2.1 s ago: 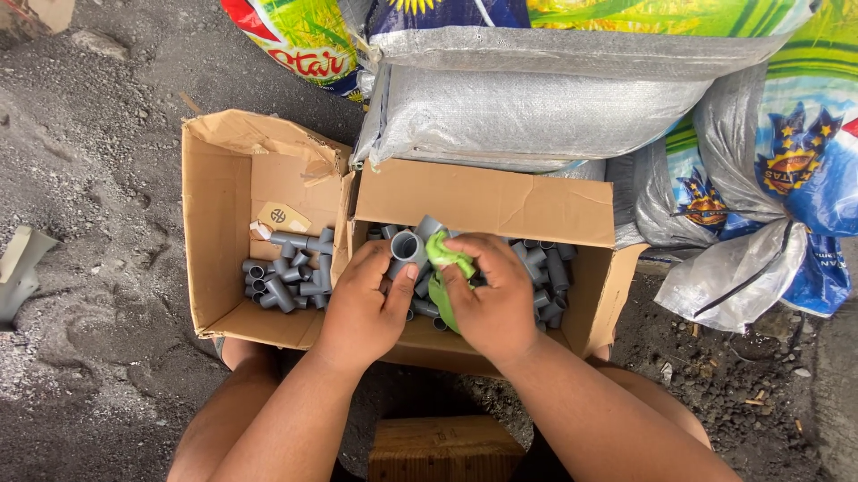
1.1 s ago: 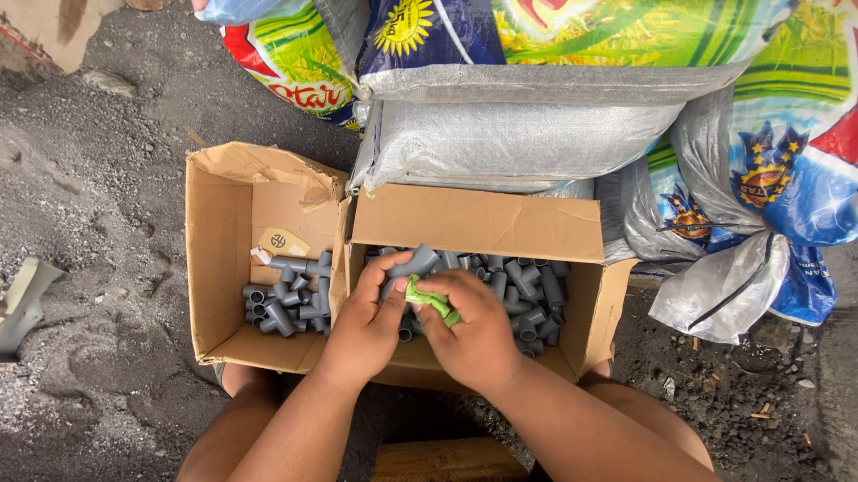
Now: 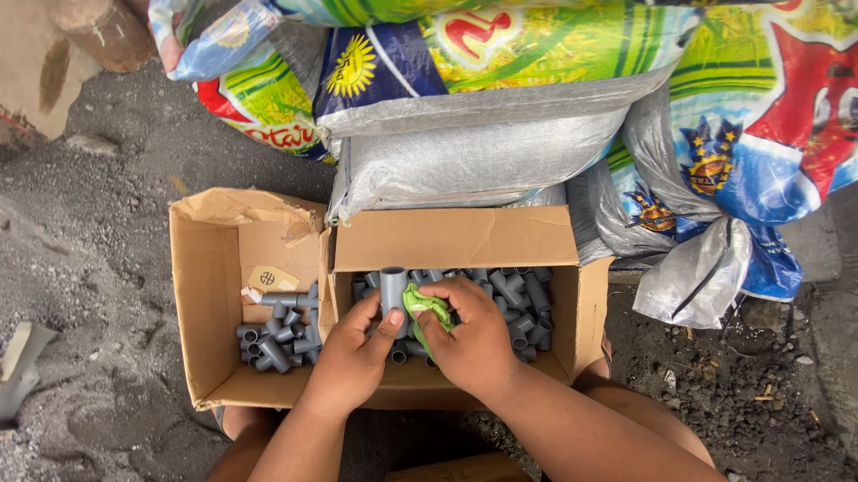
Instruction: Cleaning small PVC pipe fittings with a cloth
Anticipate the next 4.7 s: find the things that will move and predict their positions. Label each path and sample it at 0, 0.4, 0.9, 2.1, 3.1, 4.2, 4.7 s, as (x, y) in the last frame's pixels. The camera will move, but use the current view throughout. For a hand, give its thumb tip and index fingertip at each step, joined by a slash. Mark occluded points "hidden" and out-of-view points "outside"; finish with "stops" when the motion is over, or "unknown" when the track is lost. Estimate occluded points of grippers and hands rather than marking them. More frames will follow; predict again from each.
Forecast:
green cloth: (425, 311) (435, 318) (430, 336) (431, 327) (426, 322) (411, 348) (420, 334)
grey PVC tee fitting: (394, 295) (397, 298) (402, 301) (400, 314) (396, 321) (402, 315) (400, 326)
left hand: (398, 311)/(410, 292) (401, 313)/(409, 295) (400, 324)/(405, 298) (400, 329)/(410, 309) (383, 319)/(403, 311) (384, 314)/(392, 344) (384, 316)/(415, 320)
right hand: (425, 309)/(421, 293) (426, 323)/(426, 305) (421, 338)/(419, 317) (427, 330)/(421, 311) (423, 320)/(419, 299) (407, 349)/(399, 329) (416, 336)/(410, 314)

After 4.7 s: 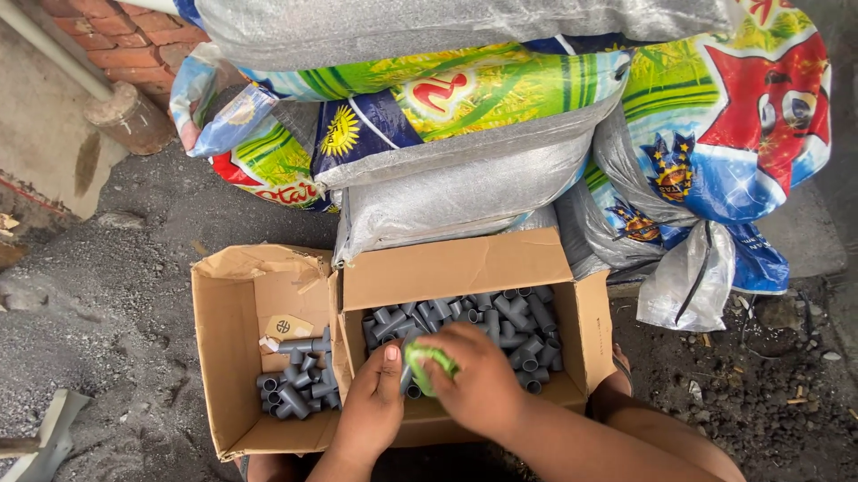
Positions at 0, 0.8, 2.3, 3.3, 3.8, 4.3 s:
green cloth: (428, 361) (420, 391) (425, 383) (421, 372) (417, 375) (427, 367)
grey PVC tee fitting: (409, 356) (410, 348) (397, 353) (390, 347) (405, 342) (409, 338)
left hand: (392, 347)/(423, 350) (391, 348)/(412, 346) (403, 369)/(409, 347) (402, 355)/(408, 341) (393, 351)/(409, 341) (405, 348)/(420, 343)
right hand: (424, 364)/(417, 343) (415, 392)/(405, 379) (426, 384)/(408, 364) (417, 385)/(426, 375) (416, 381)/(407, 366) (423, 376)/(416, 352)

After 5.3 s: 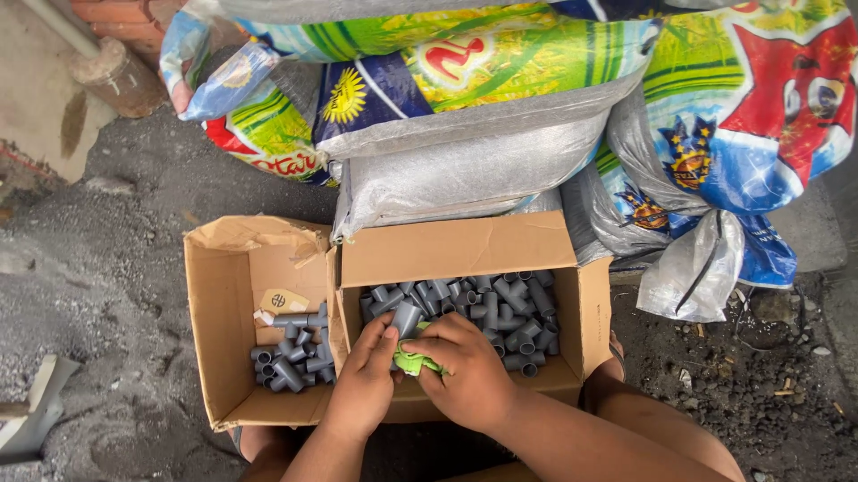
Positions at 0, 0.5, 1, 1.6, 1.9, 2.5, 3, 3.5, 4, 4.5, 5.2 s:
green cloth: (416, 357) (415, 355) (410, 346) (418, 322) (403, 325) (401, 348) (390, 357) (401, 372) (414, 371) (418, 370) (418, 335)
grey PVC tee fitting: (405, 323) (395, 326) (389, 320) (382, 315) (383, 334) (366, 327) (378, 325) (397, 332) (405, 330) (406, 330) (397, 347)
left hand: (391, 329)/(408, 319) (386, 331)/(401, 315) (375, 328)/(381, 299) (360, 327)/(361, 290) (356, 309)/(381, 307) (357, 317)/(370, 312) (351, 313)/(368, 315) (369, 313)/(397, 334) (372, 313)/(410, 303) (383, 310)/(411, 308) (397, 338)/(391, 337)
right hand: (421, 358)/(404, 348) (421, 359)/(404, 338) (422, 349)/(396, 331) (421, 306)/(411, 285) (403, 321)/(383, 307) (393, 351)/(382, 331) (397, 371)/(375, 355) (410, 375)/(390, 369) (421, 374)/(401, 361) (424, 376)/(407, 357) (417, 340)/(400, 324)

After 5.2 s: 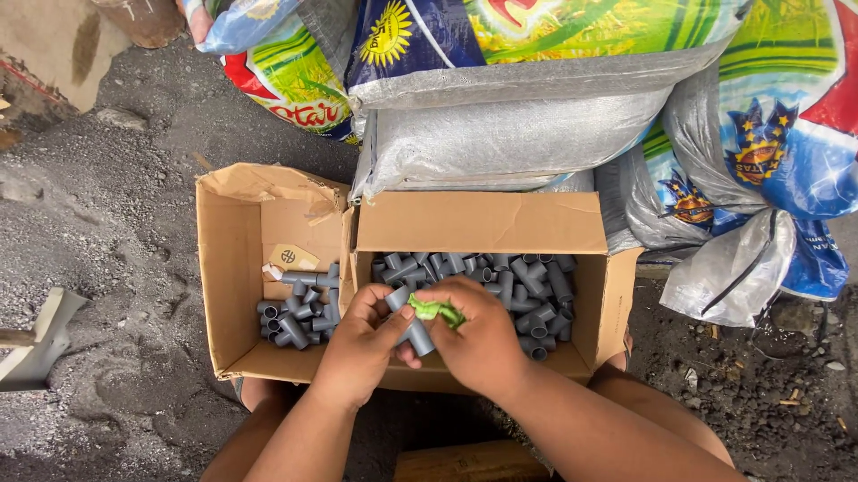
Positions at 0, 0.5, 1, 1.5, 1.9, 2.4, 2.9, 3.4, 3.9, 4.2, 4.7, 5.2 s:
green cloth: (434, 311) (433, 318) (440, 315) (444, 311) (440, 320) (442, 319) (435, 319) (435, 321) (435, 324) (437, 330) (435, 329) (425, 325)
grey PVC tee fitting: (410, 320) (394, 295) (407, 314) (414, 323) (413, 323) (415, 324) (412, 329) (412, 336) (412, 340) (413, 338) (402, 327) (400, 315)
left hand: (411, 311)/(405, 310) (406, 302)/(398, 274) (420, 330)/(404, 302) (423, 335)/(412, 316) (407, 339)/(409, 315) (403, 345)/(404, 323) (397, 348)/(406, 330) (402, 355)/(415, 344) (403, 356)/(414, 348) (403, 352)/(420, 321) (406, 341)/(391, 306) (396, 309)/(388, 273)
right hand: (433, 315)/(417, 298) (435, 320)/(419, 300) (436, 316)/(427, 298) (440, 309)/(430, 290) (437, 325)/(424, 304) (441, 306)/(428, 290) (431, 310)/(424, 292) (432, 316)/(417, 301) (427, 315)/(409, 306) (426, 318)/(412, 315) (424, 313)/(414, 305) (418, 325)/(414, 304)

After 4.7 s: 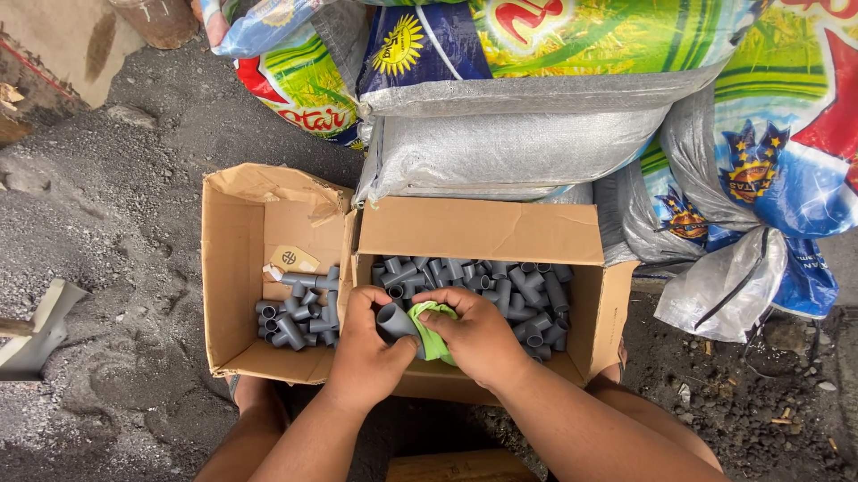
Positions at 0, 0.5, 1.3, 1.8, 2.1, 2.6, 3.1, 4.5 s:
green cloth: (432, 329) (423, 325) (440, 326) (442, 317) stops
grey PVC tee fitting: (399, 327) (397, 314) (408, 316) (411, 314) (410, 316) (402, 312) (404, 314) (404, 301)
left hand: (403, 340)/(389, 306) (395, 309)/(388, 273) (409, 309)/(416, 299) (418, 316)/(423, 317) (414, 323)/(416, 308) (408, 313)/(415, 311) (408, 317)/(398, 333) (404, 321)/(396, 276)
right hand: (422, 313)/(412, 305) (415, 324)/(412, 304) (436, 315)/(430, 301) (437, 321)/(432, 299) (444, 311)/(432, 294) (425, 327)/(421, 308) (438, 312)/(429, 293) (433, 298)/(431, 280)

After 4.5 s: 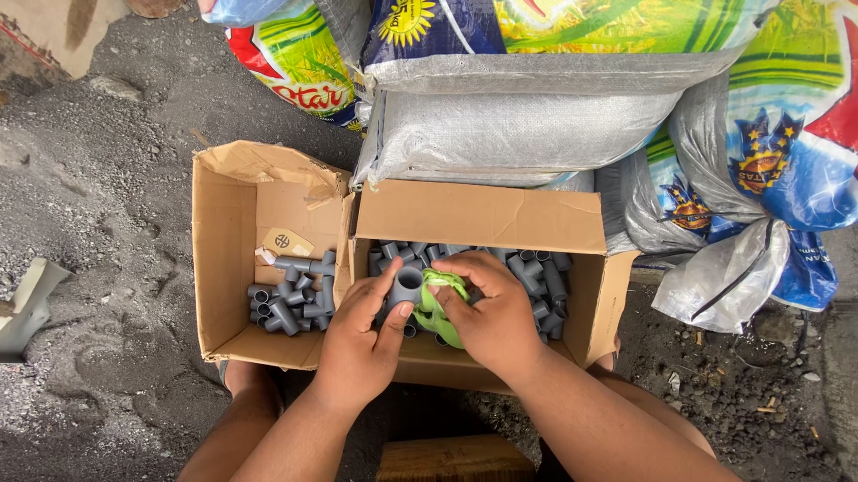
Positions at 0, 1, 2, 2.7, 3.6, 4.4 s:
green cloth: (438, 303) (448, 298) (435, 302) (442, 300) (518, 272) (643, 292)
grey PVC tee fitting: (405, 287) (415, 293) (399, 286) (321, 286) (324, 292) (329, 316)
left hand: (404, 307)/(397, 261) (414, 309)/(409, 264) (406, 302)/(399, 270) (320, 291)/(302, 272) (341, 293)/(316, 286) (460, 301)/(441, 276)
right hand: (435, 284)/(433, 266) (445, 291)/(444, 266) (441, 300)/(428, 282) (461, 276)/(452, 259) (571, 243)/(568, 230) (717, 284)/(725, 259)

